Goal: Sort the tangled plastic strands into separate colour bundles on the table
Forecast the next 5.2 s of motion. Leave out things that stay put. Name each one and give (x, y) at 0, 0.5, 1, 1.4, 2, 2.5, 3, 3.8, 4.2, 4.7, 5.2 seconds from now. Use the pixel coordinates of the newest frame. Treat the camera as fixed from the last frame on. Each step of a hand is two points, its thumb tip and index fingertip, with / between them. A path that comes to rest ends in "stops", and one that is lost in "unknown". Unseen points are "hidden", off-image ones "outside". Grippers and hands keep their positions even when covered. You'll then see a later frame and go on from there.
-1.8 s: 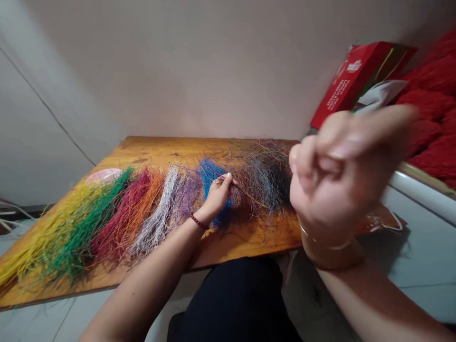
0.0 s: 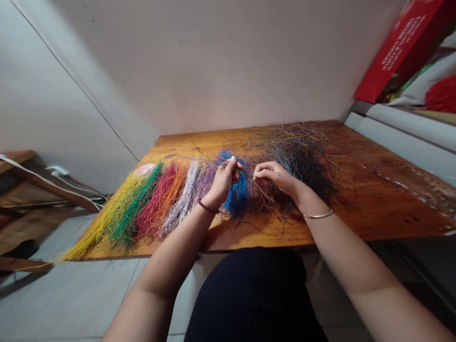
small bunch of tangled mixed-colour plastic strands: (245, 171) (250, 174) (252, 176) (252, 174) (260, 160) (262, 157) (262, 159) (264, 158) (263, 159) (264, 159) (267, 157)
left hand: (235, 156)/(240, 168) (250, 164)/(250, 177) (252, 168)/(250, 179) (252, 166)/(250, 169) (234, 159)/(241, 158) (226, 157)/(230, 151) (212, 152)/(217, 152) (189, 153)/(193, 152) (163, 151)/(169, 148) (181, 167)/(182, 167) unknown
right hand: (256, 173)/(256, 180) (250, 171)/(248, 184) (250, 173)/(250, 188) (251, 170)/(255, 182) (263, 156)/(268, 170) (263, 156)/(269, 167) (263, 156)/(268, 168) (264, 156)/(270, 167) (264, 156)/(268, 168) (263, 156)/(267, 168) (267, 153)/(271, 165)

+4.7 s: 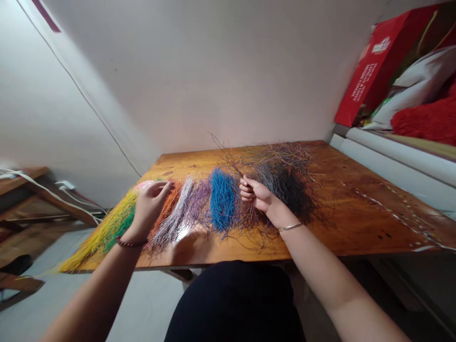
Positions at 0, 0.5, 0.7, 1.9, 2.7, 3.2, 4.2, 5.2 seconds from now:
small bunch of tangled mixed-colour plastic strands: (244, 179) (246, 177) (246, 177) (236, 184) stops
right hand: (243, 176)/(246, 187) (246, 174)/(250, 184) (246, 174)/(250, 184) (237, 179)/(235, 188) (238, 178)/(237, 187) (234, 181)/(233, 189) (232, 187)/(231, 194) (234, 184)/(235, 188)

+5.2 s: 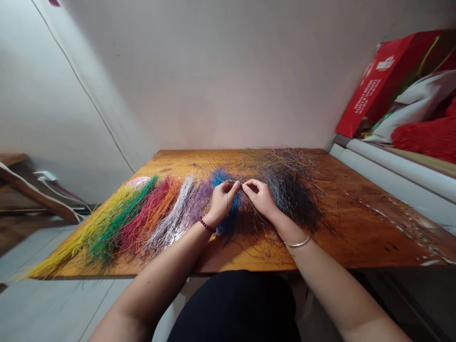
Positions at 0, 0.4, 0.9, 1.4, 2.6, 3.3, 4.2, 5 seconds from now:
right hand: (243, 186)/(243, 190) (254, 178)/(253, 183) (282, 168)/(279, 170) (288, 169)/(287, 173) (315, 171)/(304, 173) (293, 164)/(281, 167) (287, 171)/(277, 174) (245, 185)/(243, 186)

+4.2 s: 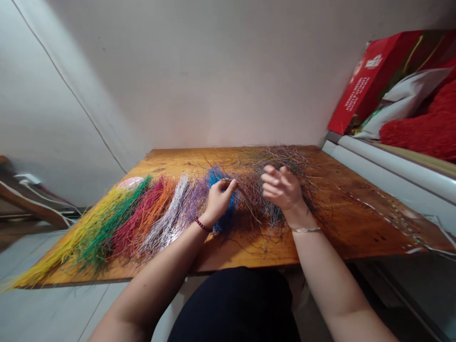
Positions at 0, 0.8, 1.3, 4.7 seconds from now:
right hand: (281, 169)/(272, 171) (241, 183)/(238, 184) (240, 186)/(239, 189) unknown

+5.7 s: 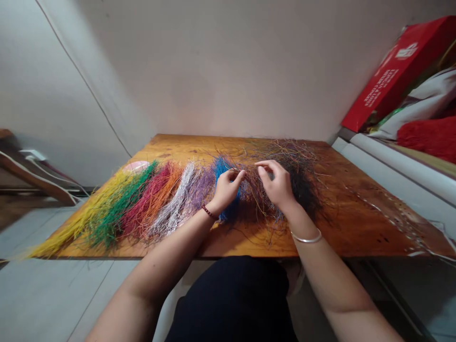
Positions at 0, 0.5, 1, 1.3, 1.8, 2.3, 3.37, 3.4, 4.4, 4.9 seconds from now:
left hand: (247, 173)/(245, 181) (245, 173)/(243, 180) (245, 174)/(244, 181) (246, 174)/(245, 181) (246, 173)/(247, 178) (252, 180)/(251, 184) stops
right hand: (263, 172)/(257, 170) (248, 179)/(247, 180) (249, 178)/(247, 180) (249, 179)/(247, 181) (249, 177)/(249, 178) (249, 177)/(246, 175) (256, 170)/(254, 173) (256, 170)/(254, 173) (251, 175)/(249, 175) (252, 173)/(250, 174)

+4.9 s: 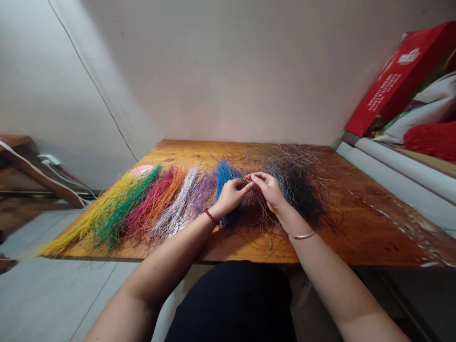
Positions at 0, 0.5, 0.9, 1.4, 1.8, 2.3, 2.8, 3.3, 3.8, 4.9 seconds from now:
left hand: (255, 184)/(252, 190) (256, 186)/(254, 192) (252, 181)/(252, 188) (246, 176)/(247, 184) (248, 177)/(249, 186) (256, 185)/(254, 194) (258, 187)/(254, 194) stops
right hand: (251, 176)/(250, 178) (251, 177)/(249, 177) (253, 176)/(255, 173) (255, 175)/(259, 184) (255, 175)/(256, 181) (260, 173)/(259, 173) (264, 170)/(264, 170) (264, 171)/(264, 172) (254, 176)/(251, 175) (252, 180)/(252, 181)

